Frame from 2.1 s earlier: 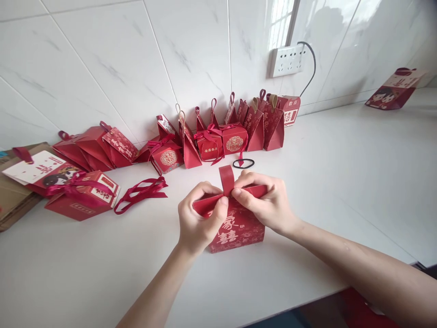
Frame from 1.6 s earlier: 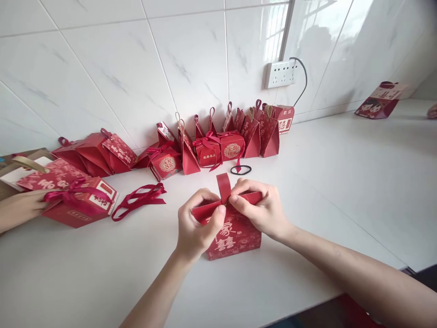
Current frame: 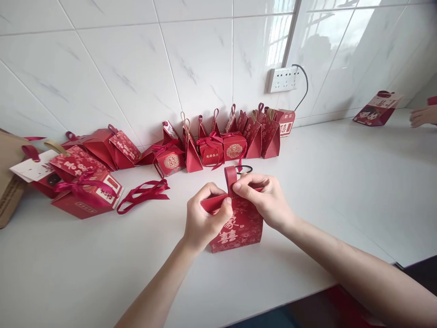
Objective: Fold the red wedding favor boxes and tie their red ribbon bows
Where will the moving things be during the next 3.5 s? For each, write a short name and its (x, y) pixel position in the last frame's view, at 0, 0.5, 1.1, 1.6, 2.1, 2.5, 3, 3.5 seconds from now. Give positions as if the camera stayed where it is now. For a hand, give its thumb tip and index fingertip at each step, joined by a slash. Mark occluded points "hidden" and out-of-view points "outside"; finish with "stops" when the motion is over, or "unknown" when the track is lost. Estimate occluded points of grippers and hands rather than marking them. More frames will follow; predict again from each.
red favor box with red loop handle: (235, 220) (235, 218) (235, 219) (235, 218) (224, 203) (228, 168) (242, 172) (217, 171)
left hand: (230, 197)/(223, 206) (230, 194)/(224, 204) (228, 196)/(226, 204) (225, 197)/(224, 202) (194, 187)/(213, 186) (228, 199)/(207, 169) (232, 210)/(234, 190) (217, 192)/(205, 170)
right hand: (229, 187)/(236, 196) (233, 187)/(237, 195) (240, 199)/(235, 195) (239, 198)/(235, 194) (240, 206)/(230, 199) (237, 173)/(226, 176) (237, 177)/(226, 183) (234, 173)/(223, 182)

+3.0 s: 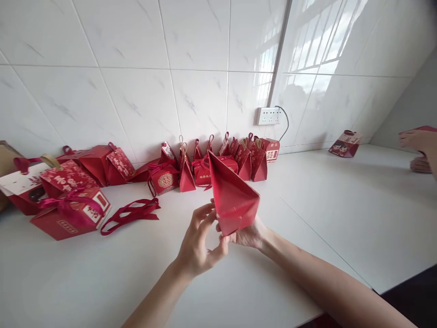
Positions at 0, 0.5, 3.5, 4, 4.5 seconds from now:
red favor box with red loop handle: (232, 195) (209, 192) hidden hidden hidden
left hand: (222, 232)/(224, 211) (208, 214)/(198, 191) unknown

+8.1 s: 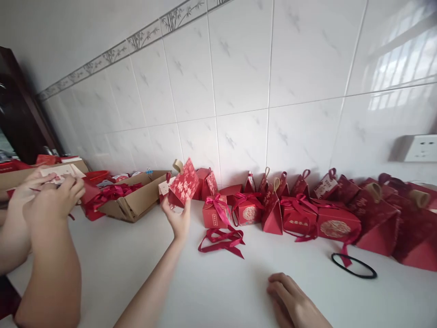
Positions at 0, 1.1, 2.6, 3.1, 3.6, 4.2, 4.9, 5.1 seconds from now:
red favor box with gold loop handle: (184, 183) (339, 314) outside outside outside outside stops
left hand: (187, 197)/(170, 192) (341, 275)/(338, 276) (353, 321)/(357, 314) (350, 319)/(351, 327) (352, 319)/(349, 327) (354, 321)/outside stops

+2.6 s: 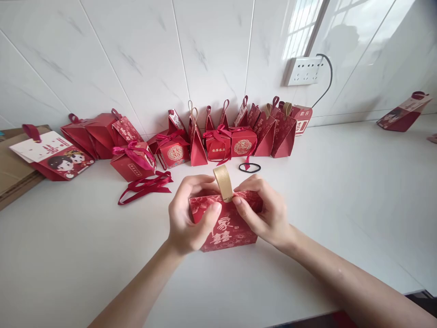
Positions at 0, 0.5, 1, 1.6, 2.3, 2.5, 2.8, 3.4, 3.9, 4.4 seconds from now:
left hand: (220, 197)/(223, 191) (223, 197)/(223, 202) (224, 197)/(223, 203) (226, 197)/(226, 203) (226, 198)/(226, 203) (226, 198)/(226, 204) (226, 199)/(226, 204) (228, 199)/(228, 199) (226, 199)/(229, 200) (227, 200)/(225, 207)
right hand: (235, 197)/(235, 198) (235, 195)/(239, 200) (236, 194)/(241, 201) stops

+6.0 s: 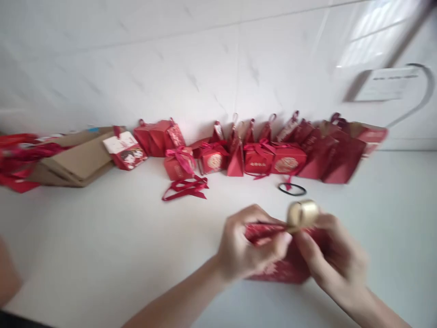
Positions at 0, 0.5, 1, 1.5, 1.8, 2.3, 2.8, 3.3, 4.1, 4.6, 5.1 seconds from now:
red favor box with gold loop handle: hidden (286, 256) (286, 255) (285, 253) (285, 255) (288, 252) (274, 202) (282, 198) (282, 188) (278, 207) (269, 188)
left hand: (289, 234)/(283, 237) (274, 220)/(271, 231) (276, 220)/(274, 229) (275, 221)/(275, 230) (275, 222)/(278, 232) (275, 222)/(275, 223) (239, 198)/(232, 179) (284, 231)/(270, 193) (256, 197)/(251, 186) (251, 189)/(271, 207) (270, 208)/(241, 170)
right hand: (298, 230)/(301, 237) (295, 227)/(304, 234) (294, 227)/(304, 235) (299, 225)/(305, 234) (295, 229)/(304, 236) (305, 246)/(316, 208) (291, 205)/(284, 197) (281, 206)/(274, 200) (298, 194)/(286, 189) (302, 191)/(281, 207) (293, 201)/(282, 205)

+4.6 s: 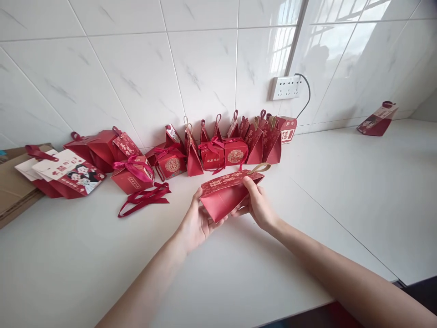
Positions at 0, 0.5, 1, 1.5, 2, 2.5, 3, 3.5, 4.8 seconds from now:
red favor box with gold loop handle: (227, 194) (215, 180) (228, 191) (243, 197) (226, 196) (215, 187) (219, 191) (219, 193) (229, 180)
left hand: (203, 184)/(223, 196) (213, 195)/(189, 170) (230, 214)/(203, 176) (243, 238)/(216, 187) (231, 222)/(204, 177) (200, 190)/(209, 191) (197, 190)/(203, 176) unknown
right hand: (239, 176)/(229, 193) (238, 186)/(230, 191) (238, 189)/(232, 198) unknown

